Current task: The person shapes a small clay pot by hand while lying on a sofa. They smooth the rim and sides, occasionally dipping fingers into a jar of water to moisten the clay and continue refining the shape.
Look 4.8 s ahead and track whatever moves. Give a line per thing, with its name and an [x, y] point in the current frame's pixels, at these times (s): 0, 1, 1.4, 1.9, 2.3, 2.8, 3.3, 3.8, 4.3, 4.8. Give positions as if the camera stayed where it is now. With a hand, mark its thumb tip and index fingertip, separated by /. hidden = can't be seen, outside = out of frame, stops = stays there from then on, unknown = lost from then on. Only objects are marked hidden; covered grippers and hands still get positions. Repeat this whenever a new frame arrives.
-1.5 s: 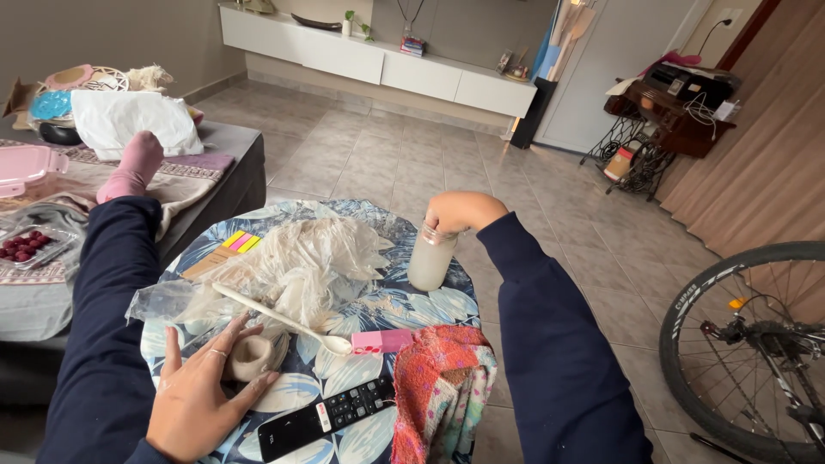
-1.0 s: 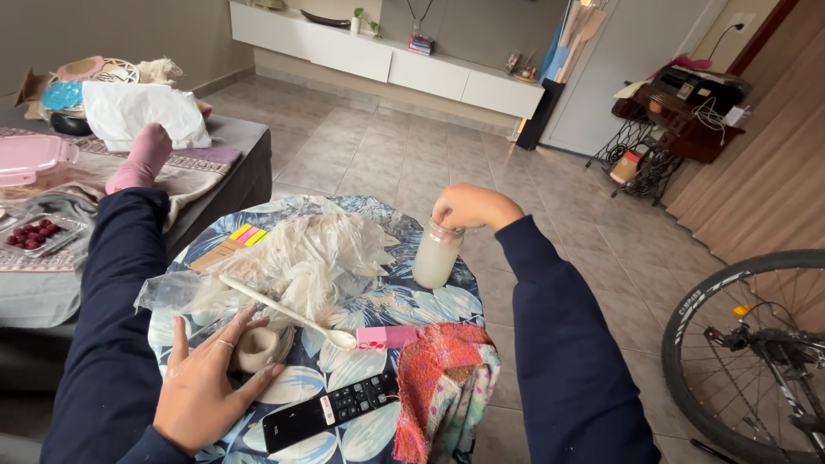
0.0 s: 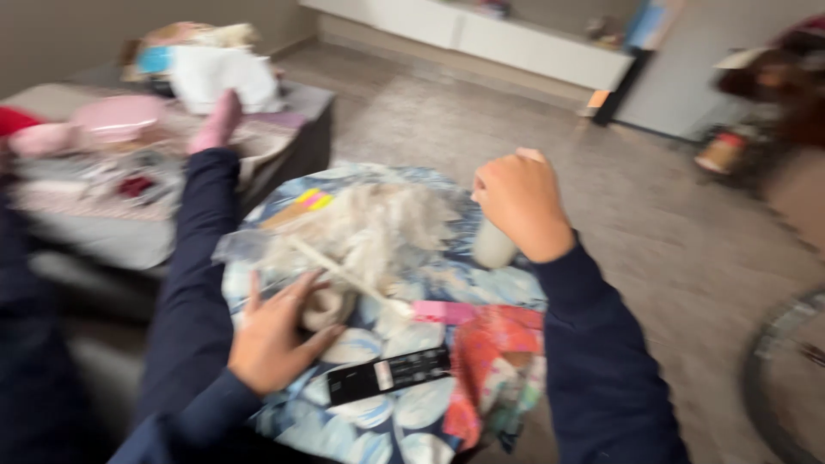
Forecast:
small clay pot: [326, 305] [317, 313] [314, 318] [315, 310] [322, 308] [319, 312] [320, 306] [331, 309] stops
left hand: [336, 331]/[317, 268] [336, 329]/[310, 280] [340, 333]/[301, 276] [335, 331]/[307, 275] [335, 324]/[304, 266] [322, 333]/[319, 281] [314, 333]/[316, 290] [311, 314]/[316, 303] [307, 314]/[302, 272] [344, 344]/[315, 265]
right hand: [477, 190]/[483, 193] [327, 358]/[289, 280] [340, 372]/[293, 298] [385, 368]/[319, 305] [358, 343]/[316, 285] [382, 328]/[342, 315] [345, 336]/[303, 312] [335, 301]/[324, 283] [338, 305]/[321, 292] [332, 309]/[317, 298]

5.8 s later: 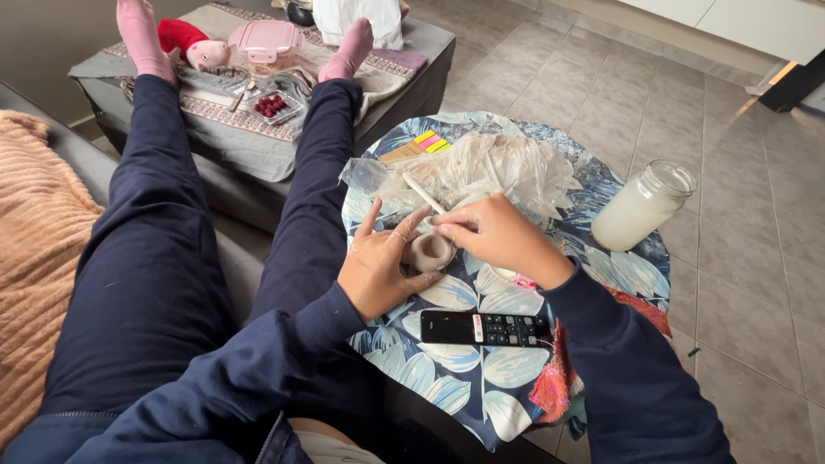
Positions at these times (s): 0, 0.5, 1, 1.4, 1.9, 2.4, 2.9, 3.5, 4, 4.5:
small clay pot: [431, 251] [435, 247] [446, 226] [450, 224] [438, 224] [427, 230] [417, 226] stops
left hand: [437, 279]/[426, 204] [432, 271]/[429, 217] [452, 260]/[447, 202] [436, 253]/[432, 181] [400, 206]/[450, 215] [395, 216]/[444, 218] [382, 215]/[434, 217] [391, 215]/[425, 202] [392, 214]/[429, 207] [392, 211]/[433, 210]
right hand: [444, 231]/[435, 222] [442, 221]/[420, 219] [462, 184]/[415, 188] [431, 265]/[424, 195] [421, 244]/[416, 199] [416, 253]/[410, 180] [428, 251]/[421, 223] [425, 250]/[430, 235] [431, 233]/[429, 225] [422, 245]/[432, 229]

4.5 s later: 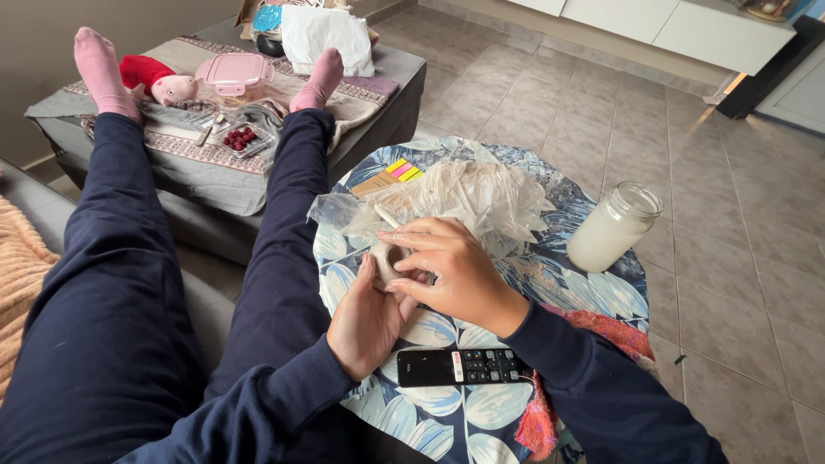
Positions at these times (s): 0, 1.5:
right hand: [394, 290]/[404, 272] [391, 295]/[385, 229]

